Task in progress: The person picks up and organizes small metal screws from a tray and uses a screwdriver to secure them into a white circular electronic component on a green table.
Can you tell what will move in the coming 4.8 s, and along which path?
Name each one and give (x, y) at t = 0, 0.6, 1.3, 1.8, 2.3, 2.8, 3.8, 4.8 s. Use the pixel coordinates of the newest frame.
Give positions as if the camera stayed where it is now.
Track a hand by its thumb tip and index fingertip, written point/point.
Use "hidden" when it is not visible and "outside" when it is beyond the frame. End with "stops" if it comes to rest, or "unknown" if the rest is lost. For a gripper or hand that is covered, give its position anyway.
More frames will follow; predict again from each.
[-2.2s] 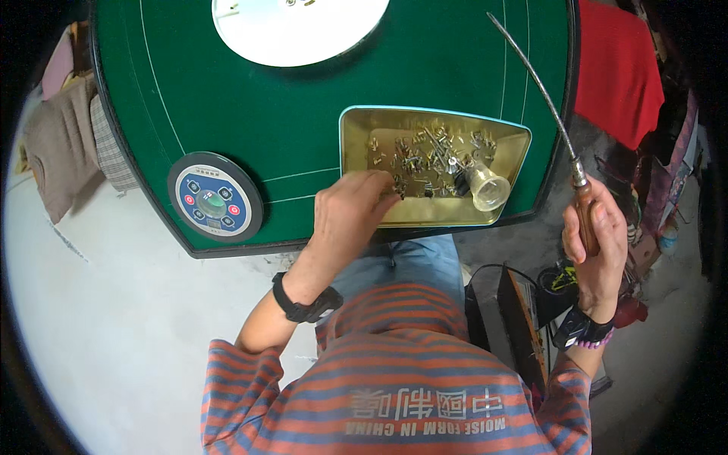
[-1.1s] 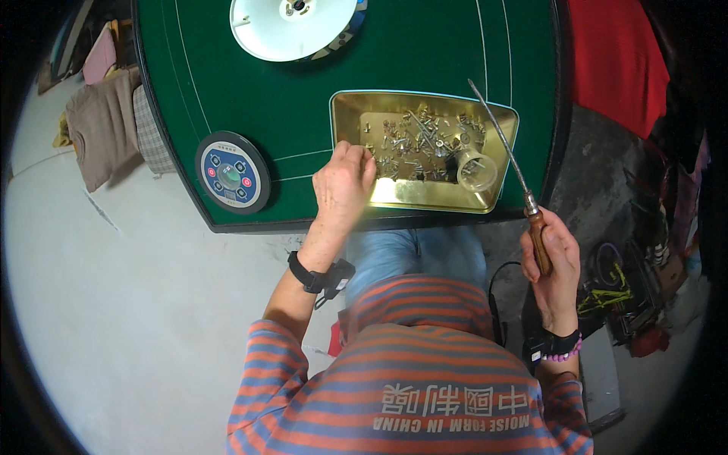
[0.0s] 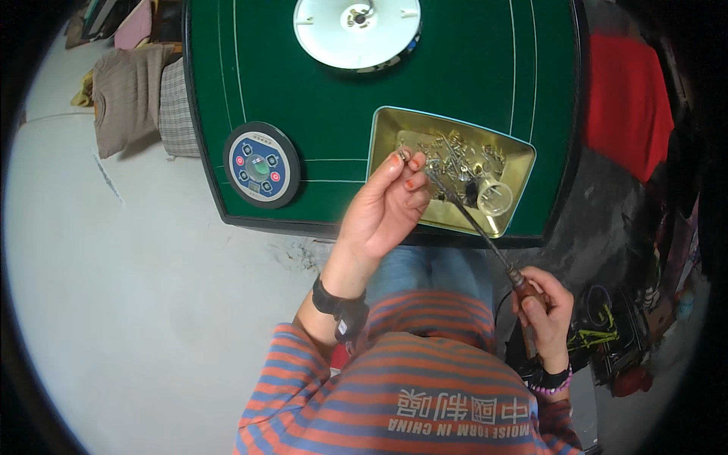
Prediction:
long screwdriver with wooden handle: (494, 248) (460, 231) (461, 122) (418, 31) (397, 12) (380, 3) outside outside
small metal screw: (405, 154) (363, 147) (390, 60) (374, 30) (368, 24) (362, 25) (337, 25) (335, 27)
left hand: (397, 157)/(405, 155) (356, 144)/(370, 147) (384, 61)/(398, 62) (386, 32)/(394, 25) (379, 24)/(388, 17) (365, 18)/(384, 14) (386, 16)/(393, 8) (383, 13)/(391, 7)
right hand: (526, 297)/(519, 273) (496, 294)/(496, 267) (502, 184)/(502, 145) (468, 52)/(448, 16) (438, 17)/outside outside outside outside

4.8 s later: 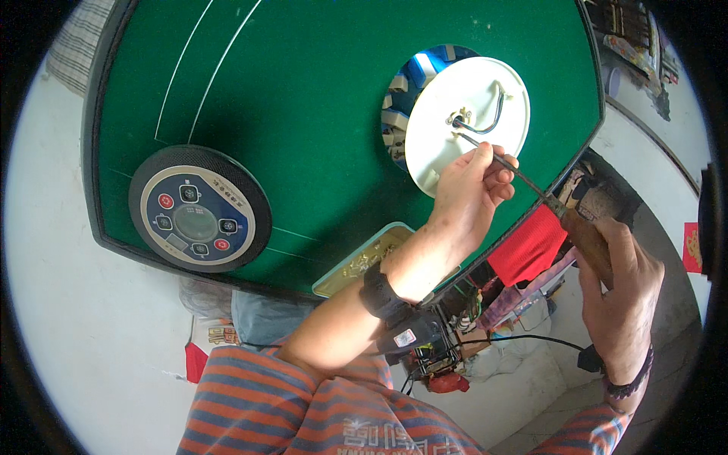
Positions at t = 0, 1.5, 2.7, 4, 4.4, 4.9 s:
long screwdriver with wooden handle: (544, 197) (542, 206) (539, 229) (437, 263) (469, 306) (458, 315)
small clear plastic cup: (418, 292) (418, 292) (418, 292) (419, 297) (424, 316) (415, 324)
left hand: (483, 143)/(498, 152) (485, 146)/(498, 157) (450, 125)/(445, 118) (367, 267)/(378, 263) (376, 268)/(395, 268) (379, 267)/(391, 268)
right hand: (585, 254)/(597, 234) (569, 264)/(583, 239) (556, 268)/(558, 265) (415, 295)/(423, 290) (423, 313)/(432, 311) (414, 320)/(423, 317)

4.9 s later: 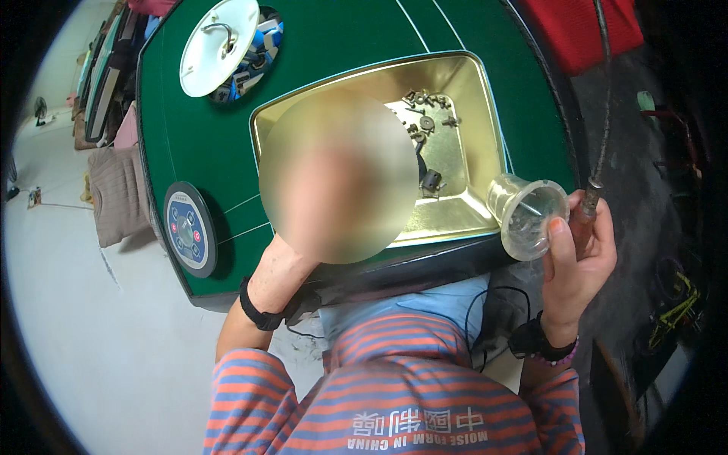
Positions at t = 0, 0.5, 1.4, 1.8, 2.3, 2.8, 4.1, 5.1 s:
long screwdriver with wooden handle: (606, 119) (557, 95) (516, 77) (497, 78) (433, 141) (271, 163) (270, 62) (240, 53)
small clear plastic cup: (528, 214) (501, 193) (487, 171) (487, 164) (456, 162) stops
small metal screw: hidden hidden hidden (327, 205) (309, 241) (322, 253) (193, 77) (192, 73)
left hand: (363, 175)/(372, 160) (384, 146)/(388, 134) (323, 186)/(332, 183) (316, 202)/(325, 195) (295, 235)/(312, 222) (317, 247)/(312, 230) (191, 81)/(196, 71) (189, 75)/(194, 71)
right hand: (552, 220)/(565, 200) (525, 189)/(536, 172) (508, 171)/(515, 154) (504, 164)/(510, 150) (413, 254)/(426, 224) (328, 264)/(325, 239) (251, 82)/(274, 42) (219, 32)/(230, 9)

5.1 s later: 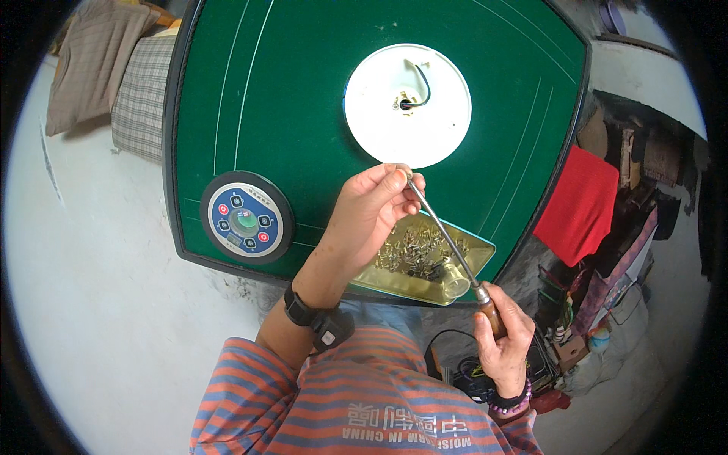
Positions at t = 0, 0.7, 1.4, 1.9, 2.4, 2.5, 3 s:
long screwdriver with wooden handle: (462, 260) (471, 251) (484, 181) (477, 158) (476, 150) (475, 149) (473, 144)
small metal screw: (407, 177) (415, 169) (420, 122) (412, 117) stops
left hand: (402, 171)/(410, 176) (410, 165)/(420, 170) (421, 135)/(427, 123) (420, 127)/(427, 116) (417, 123)/(429, 112) stops
right hand: (482, 313)/(489, 284) (494, 307)/(502, 275) (517, 229)/(516, 194) (515, 194)/(510, 159) (512, 183)/(507, 148) (511, 180)/(506, 145) (514, 177)/(503, 136)

